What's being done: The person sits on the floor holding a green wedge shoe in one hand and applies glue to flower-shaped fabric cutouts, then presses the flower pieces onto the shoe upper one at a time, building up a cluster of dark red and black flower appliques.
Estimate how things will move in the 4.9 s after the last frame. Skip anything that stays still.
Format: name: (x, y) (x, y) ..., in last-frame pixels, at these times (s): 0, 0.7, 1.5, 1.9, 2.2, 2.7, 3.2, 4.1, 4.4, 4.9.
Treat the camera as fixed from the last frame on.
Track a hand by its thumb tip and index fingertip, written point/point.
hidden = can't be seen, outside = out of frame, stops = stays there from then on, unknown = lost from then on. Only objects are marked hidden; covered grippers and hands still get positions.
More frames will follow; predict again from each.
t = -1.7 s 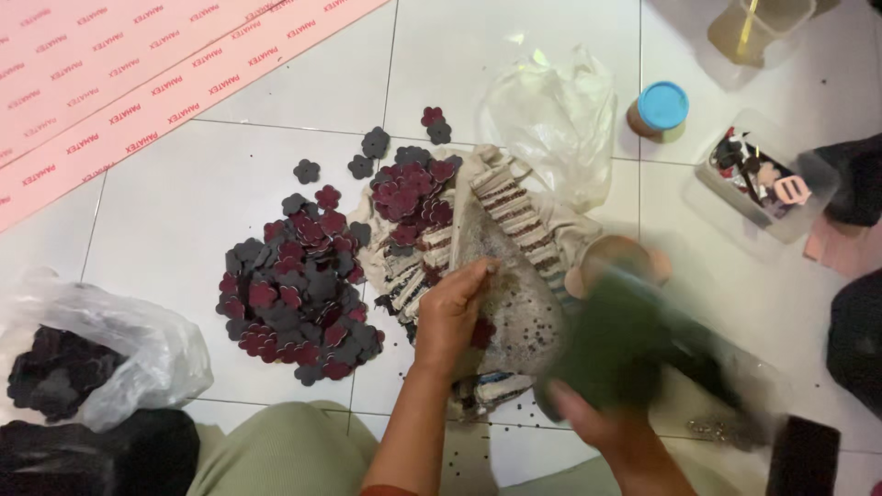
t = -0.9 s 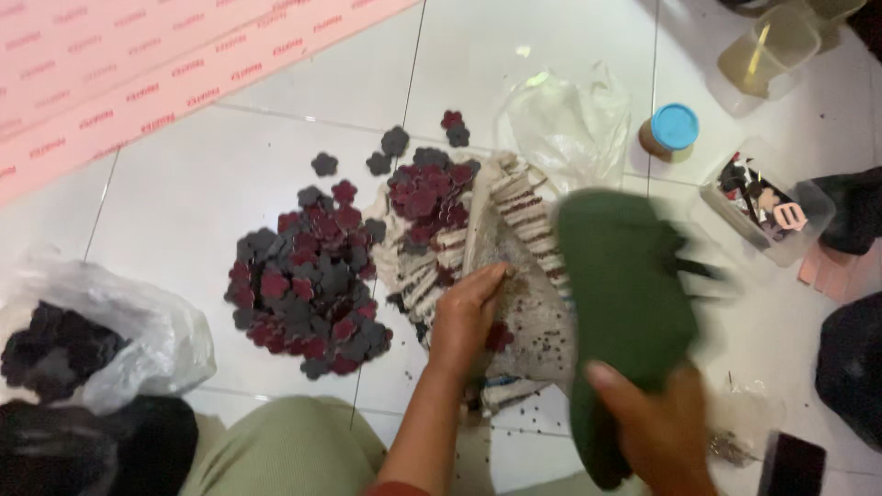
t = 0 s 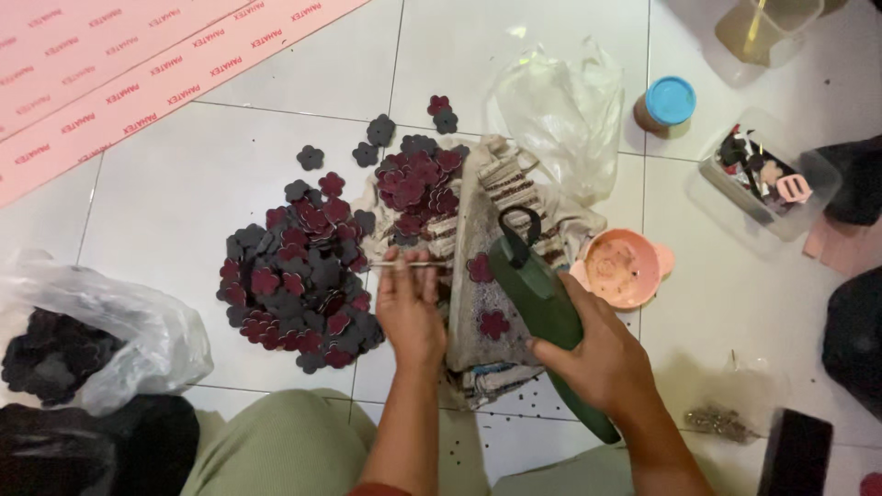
green plastic shoe last: (547, 320) (583, 268) (572, 283) (769, 354) (567, 310) (614, 304) (657, 304) (590, 350) (626, 255) (613, 241)
thin metal hole punch: (408, 263) (471, 283) (488, 303) (505, 291) (516, 282) (536, 267) (533, 265) (434, 273) (504, 280) (487, 216)
dark red flower cutout: (493, 324) (493, 324) (493, 324) (493, 324) (493, 324) (493, 324) (493, 324) (493, 324) (520, 289) hidden
dark red flower cutout: (481, 269) (481, 269) (481, 269) (481, 269) (481, 269) (481, 269) (481, 269) (481, 269) (481, 269) (523, 218)
left hand: (404, 255)/(406, 240) (484, 285)/(485, 278) (497, 306)/(495, 295) (507, 294)/(511, 282) (521, 290)/(528, 270) (527, 273)/(534, 252) (531, 274)/(539, 248) (456, 250)/(460, 242) (511, 293)/(504, 271) (501, 231)/(487, 214)
right hand: (535, 351)/(568, 277) (574, 284)/(599, 231) (567, 312)/(601, 249) (592, 403)/(616, 331) (576, 373)/(612, 281) (610, 373)/(639, 305) (615, 363)/(630, 318) (578, 374)/(613, 302) (616, 276)/(619, 245) (604, 250)/(612, 227)

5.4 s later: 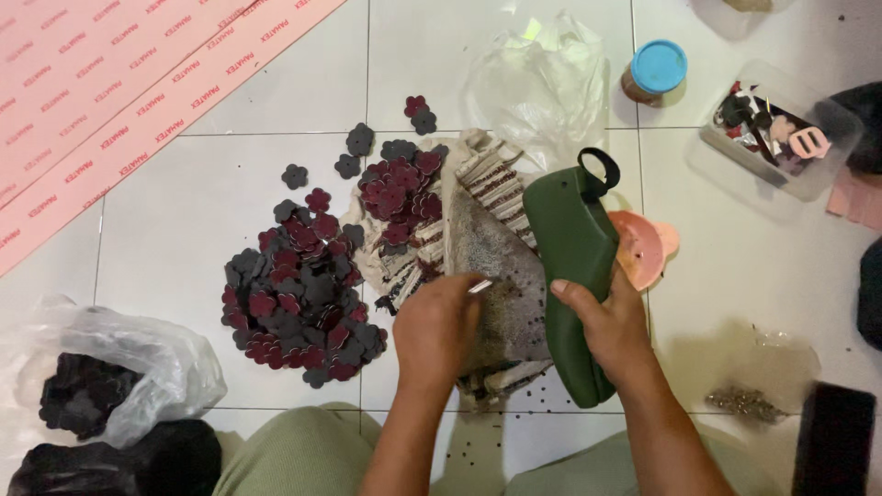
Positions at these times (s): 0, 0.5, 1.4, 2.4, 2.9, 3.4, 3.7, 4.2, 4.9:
green plastic shoe last: (573, 270) (577, 261) (576, 255) (563, 255) (562, 259) stops
thin metal hole punch: (478, 287) (347, 191) (391, 211) (482, 261) (476, 217) (500, 271) (473, 237) (478, 219) (505, 280)
dark red flower cutout: hidden hidden hidden (505, 259) (503, 214) (514, 249) stops
dark red flower cutout: hidden hidden hidden (505, 259) (502, 214) (514, 249) (503, 236) (506, 217) (506, 216)
left hand: (469, 284)/(466, 272) (372, 184)/(371, 197) (398, 221)/(386, 204) (495, 263)/(488, 251) (488, 223)/(479, 213) (502, 277)/(502, 261) (490, 239)/(480, 233) (499, 218)/(484, 219) (506, 291)/(502, 279)
right hand: (563, 286)/(573, 255) (567, 274)/(577, 242) (563, 272)/(596, 203) (550, 279)/(586, 209) (553, 282)/(589, 213) (551, 283)/(590, 217) (550, 280)/(592, 215) stops

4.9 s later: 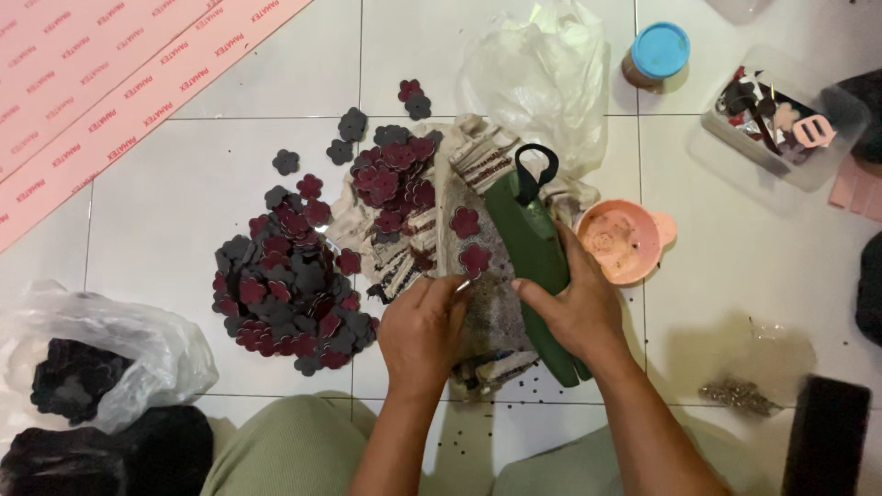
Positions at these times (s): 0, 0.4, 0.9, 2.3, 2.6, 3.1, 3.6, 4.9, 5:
green plastic shoe last: (531, 265) (532, 265) (532, 262) (529, 261) (530, 260) (761, 407) (751, 465) (549, 370) (548, 371)
thin metal hole punch: (462, 287) (450, 298) (423, 277) (469, 285) (472, 291) (479, 278) (487, 282) (395, 292) (408, 282)
dark red flower cutout: (468, 291) (470, 290) (474, 309) stops
left hand: (463, 298)/(459, 286) (462, 310)/(453, 294) (441, 285)/(423, 267) (469, 295)/(474, 276) (471, 296)/(475, 280) (479, 298)/(480, 278) (485, 299)/(489, 277) (400, 283)/(404, 268) (409, 280)/(413, 265)
right hand: (519, 286)/(562, 223) (519, 287)/(559, 222) (519, 287)/(558, 220) (516, 291)/(561, 223) (520, 288)/(560, 224) (660, 362)/(641, 306) (605, 403)/(617, 267) (538, 393)/(573, 318) (540, 395)/(573, 321)

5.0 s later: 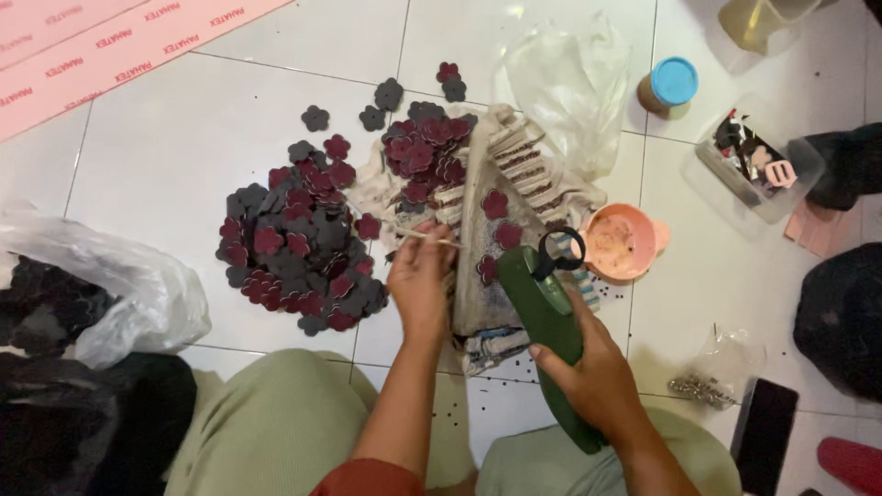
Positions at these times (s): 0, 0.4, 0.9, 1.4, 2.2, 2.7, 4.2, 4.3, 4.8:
green plastic shoe last: (547, 333) (593, 306) (580, 309) (571, 315) (548, 309) (542, 297) (546, 326) stops
thin metal hole punch: (426, 237) (478, 219) (479, 228) (490, 233) hidden hidden (439, 219) (444, 222) (457, 230)
left hand: (429, 234)/(431, 221) (491, 230)/(492, 218) (492, 235)/(489, 235) (499, 242)/(498, 229) (498, 260)/(509, 243) (497, 264)/(506, 254) (462, 217)/(457, 206) (464, 222)/(461, 212) (469, 235)/(464, 223)
right hand: (539, 353)/(574, 291) (588, 318)/(592, 297) (576, 319)/(583, 290) (565, 325)/(575, 298) (546, 340)/(586, 284) (542, 336)/(587, 280) (535, 340)/(575, 291) (534, 337)/(579, 290) (540, 333)/(568, 295)

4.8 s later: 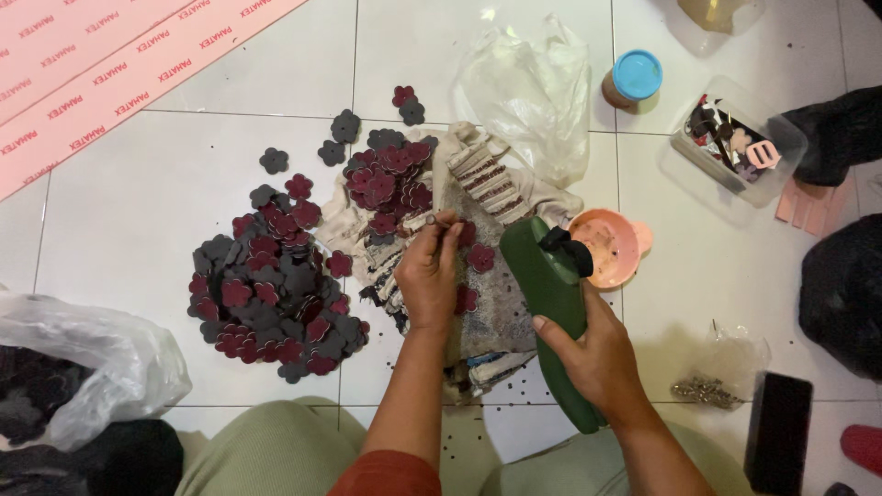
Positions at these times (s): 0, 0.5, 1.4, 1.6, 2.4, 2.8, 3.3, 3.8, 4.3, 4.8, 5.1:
green plastic shoe last: (550, 309) (548, 308) (521, 273) (713, 254) (551, 253) (527, 275) (515, 303) (548, 272) (532, 272) (528, 273) (525, 275)
thin metal hole punch: (442, 225) (444, 225) (463, 226) (468, 227) (473, 230) (468, 233) (391, 234) (442, 245) (454, 275) (436, 307) (441, 324)
dark red flower cutout: (464, 299) (464, 299) (464, 299) (464, 299) (464, 299) (464, 299) (464, 299) (464, 299) (464, 299) (456, 321) (450, 334)
dark red flower cutout: (481, 258) (481, 258) (481, 258) (481, 258) (481, 258) (481, 258) (481, 258) (481, 258) (473, 287) (461, 327) (452, 335)
dark red flower cutout: (463, 234) (463, 234) (463, 234) (463, 234) (463, 234) (463, 234) (463, 234) (459, 250) (479, 290) (467, 331) (455, 339)
left hand: (455, 228)/(449, 216) (458, 233)/(452, 219) (467, 241)/(469, 231) (469, 235)/(467, 221) (466, 243)/(472, 224) (464, 243)/(461, 225) (405, 232)/(404, 220) (445, 251)/(435, 218) (463, 293)/(457, 271) (449, 325)/(441, 309) (439, 334)/(440, 306)
right hand: (538, 318)/(563, 277) (536, 322)/(564, 279) (532, 328)/(559, 262) (588, 332)/(589, 264) (544, 295)/(570, 235) (516, 297)/(542, 242) (505, 324)/(544, 261) (538, 286)/(559, 241) (523, 287)/(556, 240) (516, 286)/(545, 243) (515, 288)/(544, 244)

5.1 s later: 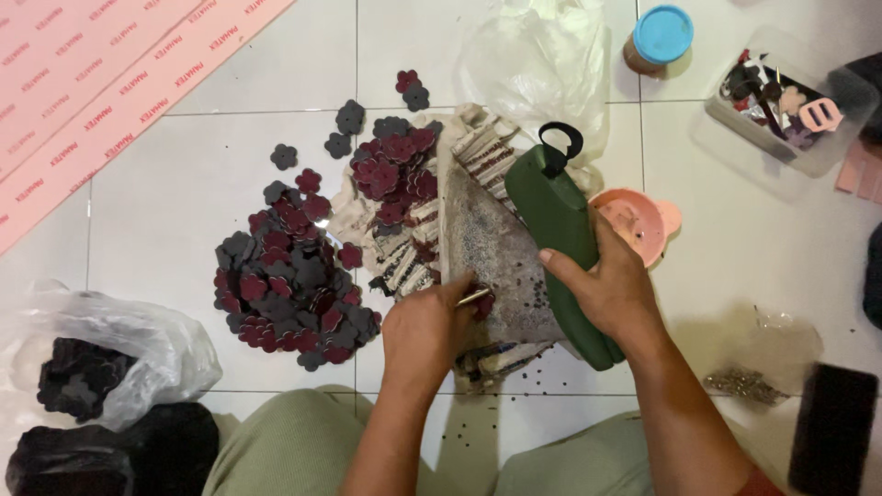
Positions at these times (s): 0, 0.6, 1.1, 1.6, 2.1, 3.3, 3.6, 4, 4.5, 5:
green plastic shoe last: (560, 244) (556, 245) (548, 243) (551, 240) (545, 240) (542, 243) (548, 239) (546, 239) (540, 241) (539, 243)
thin metal hole punch: (473, 296) (412, 203) (326, 237) (336, 238) (329, 242) (451, 254) (339, 248) (303, 253) (467, 278) (401, 246)
dark red flower cutout: (481, 304) (435, 208) hidden hidden hidden hidden hidden hidden hidden hidden
dark red flower cutout: (481, 304) (434, 207) hidden hidden hidden hidden hidden hidden hidden hidden
dark red flower cutout: (481, 304) (446, 211) hidden hidden hidden hidden hidden hidden hidden hidden
left hand: (471, 306)/(471, 279) (430, 217)/(417, 216) (333, 238)/(329, 232) (344, 254)/(334, 247) (333, 246)/(325, 244) (466, 263)/(449, 256) (357, 238)/(345, 234) (326, 268)/(302, 252) (473, 289)/(463, 278) (414, 250)/(421, 236)
right hand: (548, 257)/(580, 210) (544, 255)/(579, 204) (538, 255)/(564, 208) (539, 250)/(560, 214) (535, 257)/(559, 200) (530, 261)/(558, 199) (536, 257)/(562, 199) (536, 258)/(563, 199) (528, 261)/(556, 199) (527, 262)/(559, 196)

